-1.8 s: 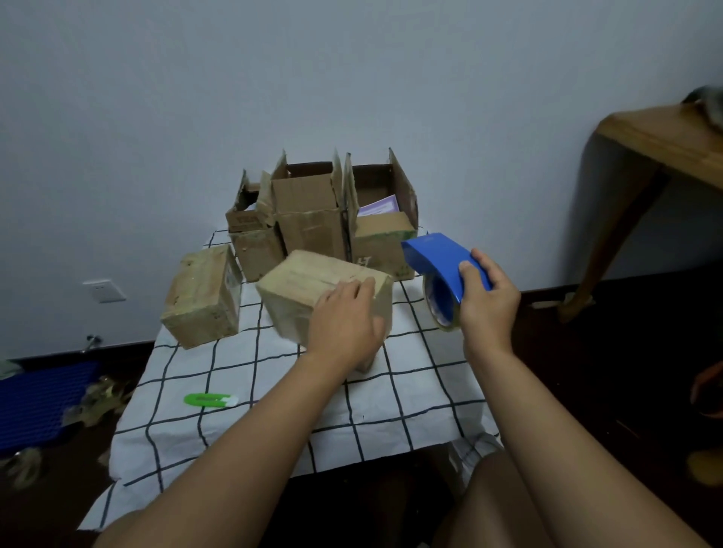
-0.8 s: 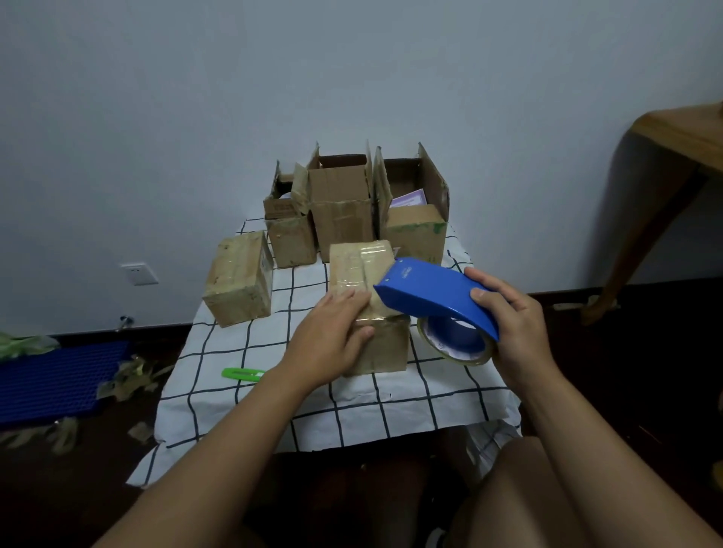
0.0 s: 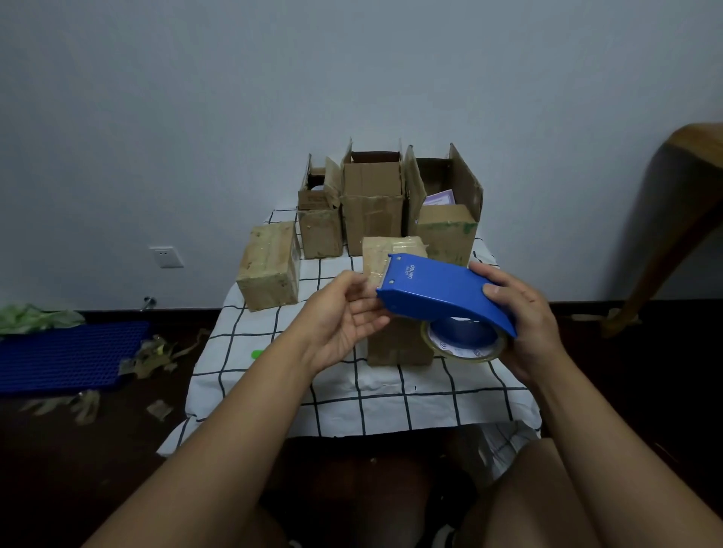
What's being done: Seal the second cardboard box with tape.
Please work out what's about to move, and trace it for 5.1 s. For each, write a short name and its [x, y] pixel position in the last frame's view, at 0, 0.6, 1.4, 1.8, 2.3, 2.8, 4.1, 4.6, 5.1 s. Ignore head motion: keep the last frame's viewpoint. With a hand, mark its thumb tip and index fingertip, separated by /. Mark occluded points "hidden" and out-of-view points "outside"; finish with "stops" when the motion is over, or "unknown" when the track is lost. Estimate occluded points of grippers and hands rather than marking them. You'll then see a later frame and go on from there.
blue tape dispenser with clear tape roll: [450, 302] [451, 318] [506, 283] [508, 281] [503, 284] [500, 288] [502, 295] [523, 301] [517, 299]
left hand: [371, 276]/[385, 288] [375, 309]/[387, 313] [357, 283]/[358, 291] [364, 294]/[363, 313] [363, 293]/[358, 313] [370, 302]/[366, 311] [437, 324]/[414, 312] [439, 323]/[418, 308] [432, 331]/[422, 298]
right hand: [484, 290]/[469, 268] [483, 303]/[468, 282] [529, 258]/[510, 243] [524, 253]/[503, 241] [520, 255]/[499, 247] [518, 260]/[495, 253] [521, 271]/[501, 259] [545, 278]/[524, 268] [516, 265]/[502, 264]

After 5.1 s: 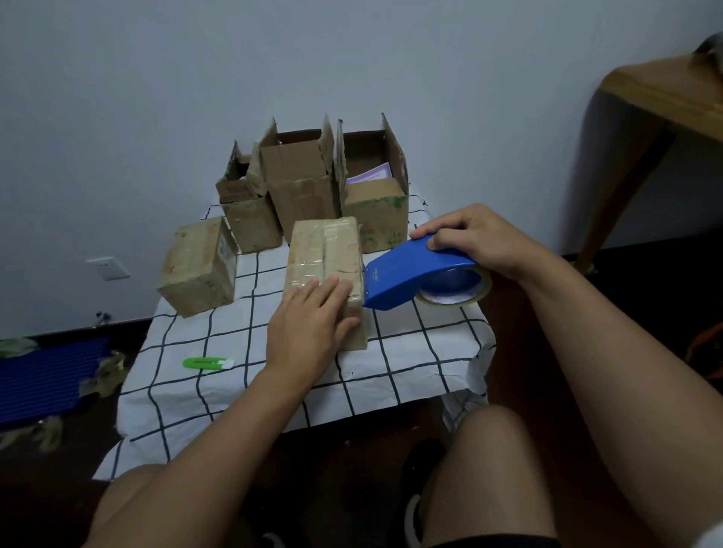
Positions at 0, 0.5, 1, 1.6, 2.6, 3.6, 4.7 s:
blue tape dispenser with clear tape roll: [427, 273] [437, 284] [420, 258] [393, 239] [327, 238] stops
left hand: [354, 316]/[342, 283] [342, 320]/[344, 278] [351, 323]/[358, 281] [349, 324]/[336, 287] [297, 299]/[304, 296] [311, 300]/[302, 303] [290, 310]/[297, 300]
right hand: [424, 238]/[407, 238] [401, 253]/[404, 263] [433, 223]/[419, 218] [428, 217]/[416, 204] [361, 221]/[351, 205] stops

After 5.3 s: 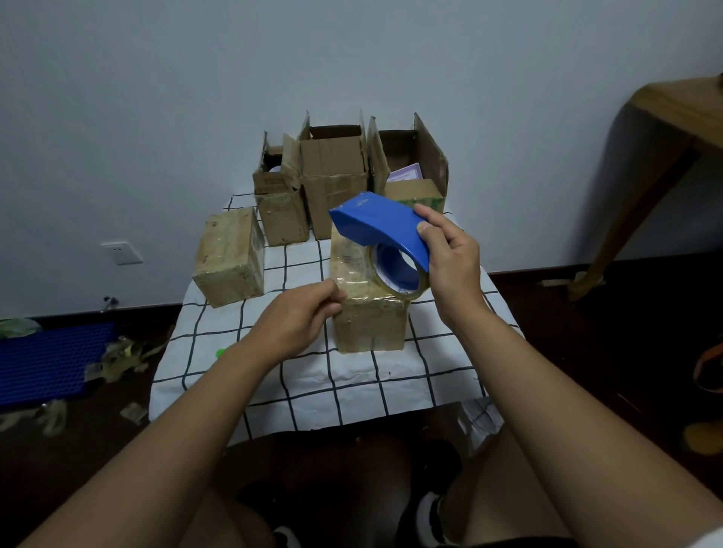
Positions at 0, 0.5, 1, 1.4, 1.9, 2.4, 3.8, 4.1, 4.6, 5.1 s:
blue tape dispenser with clear tape roll: [384, 237] [389, 237] [406, 230] [406, 231] [408, 231] [432, 221] [446, 204] [450, 210] [446, 212] [418, 234]
closed taped cardboard box: [369, 287] [369, 287] [369, 287] [369, 287] [369, 287] [369, 287] [373, 282] [374, 288] [361, 287] [351, 277]
left hand: [338, 307]/[337, 305] [382, 298]/[372, 295] [384, 300]/[374, 293] [396, 307]/[386, 292] [406, 293]/[392, 295] [406, 301]/[392, 304] [374, 303]/[361, 275] [331, 295]/[347, 262] [379, 303]/[382, 274] [358, 285]/[359, 272]
right hand: [422, 221]/[416, 205] [427, 223]/[420, 205] [444, 220]/[440, 202] [444, 221]/[437, 204] [446, 221]/[439, 204] [467, 215]/[469, 200] [491, 197]/[491, 180] [495, 204]/[496, 186] [490, 206]/[490, 189] [457, 222]/[444, 206]

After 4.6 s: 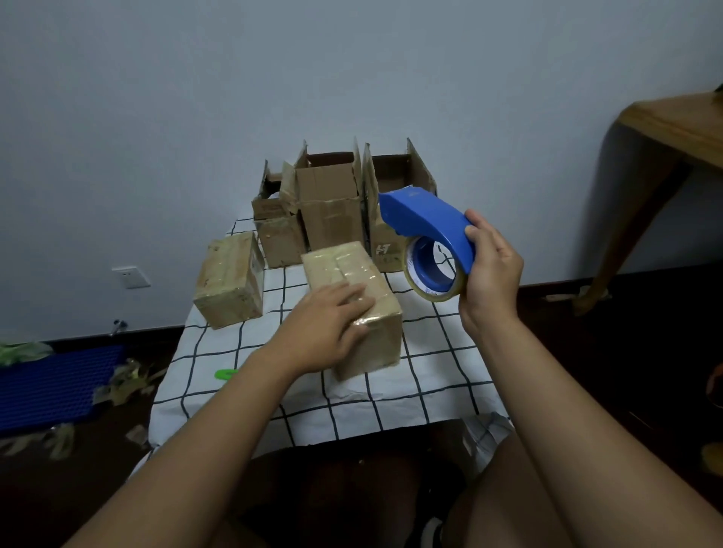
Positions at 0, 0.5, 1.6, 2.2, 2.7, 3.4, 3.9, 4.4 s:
blue tape dispenser with clear tape roll: [428, 235] [401, 257] [390, 289] [410, 293] [415, 281] [408, 279] [407, 282] [400, 282]
closed taped cardboard box: [352, 307] [343, 298] [343, 298] [343, 298] [343, 298] [343, 298] [343, 298] [335, 298]
left hand: [368, 324]/[372, 295] [347, 306]/[350, 293] [321, 297]/[329, 295] [295, 282]/[299, 285] [303, 287]/[303, 295] [307, 300]/[301, 315] [299, 309]/[299, 299] [333, 314]/[343, 291]
right hand: [470, 228]/[469, 212] [438, 245]/[425, 230] [421, 271]/[400, 258] [431, 265]/[413, 252] [420, 247]/[401, 243] [402, 243]/[382, 245] [413, 247]/[390, 249] [402, 249]/[383, 248]

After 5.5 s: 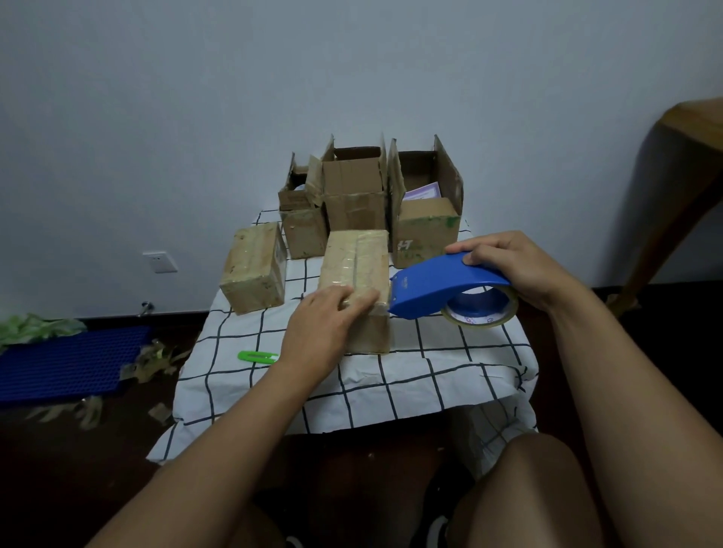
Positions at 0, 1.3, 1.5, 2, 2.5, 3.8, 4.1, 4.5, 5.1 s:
blue tape dispenser with clear tape roll: [455, 288] [442, 285] [441, 287] [443, 291] [451, 282] [370, 241] stops
left hand: [350, 324]/[370, 289] [375, 315]/[382, 295] [377, 313]/[388, 289] [374, 314]/[391, 290] [385, 324]/[392, 289] [379, 305]/[375, 299] [383, 307]/[374, 301] [398, 305]/[377, 306] [387, 306]/[375, 305]
right hand: [466, 256]/[444, 254] [421, 244]/[414, 257] [420, 244]/[417, 261] [423, 249]/[414, 263] [456, 251]/[442, 246] [400, 222]/[395, 210] stops

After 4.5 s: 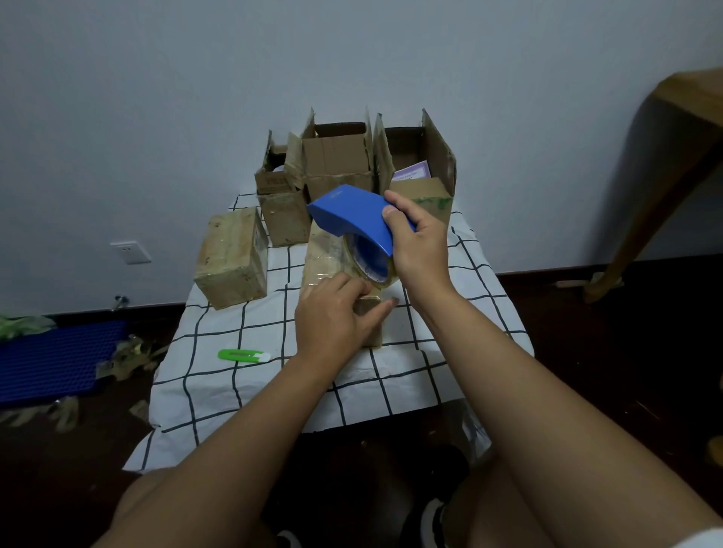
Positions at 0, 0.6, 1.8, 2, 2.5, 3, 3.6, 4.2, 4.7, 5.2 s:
blue tape dispenser with clear tape roll: [357, 226] [357, 225] [358, 226] [356, 227] [329, 238] [330, 240] [328, 239] [328, 238] [329, 241] [365, 224]
left hand: [391, 297]/[368, 298] [379, 298]/[366, 296] [341, 302]/[328, 289] [335, 303]/[327, 289] [315, 293]/[318, 290] [309, 300]/[299, 282] [306, 310]/[300, 299] [309, 302]/[300, 306] [317, 300]/[303, 298] [336, 303]/[327, 291]
right hand: [388, 209]/[384, 193] [391, 208]/[386, 193] [390, 208]/[387, 193] [390, 209]/[387, 194] [363, 221]/[360, 205] [365, 220]/[362, 206] [362, 220]/[359, 205] [362, 219]/[356, 206] [362, 219]/[356, 205] [400, 206]/[397, 193]

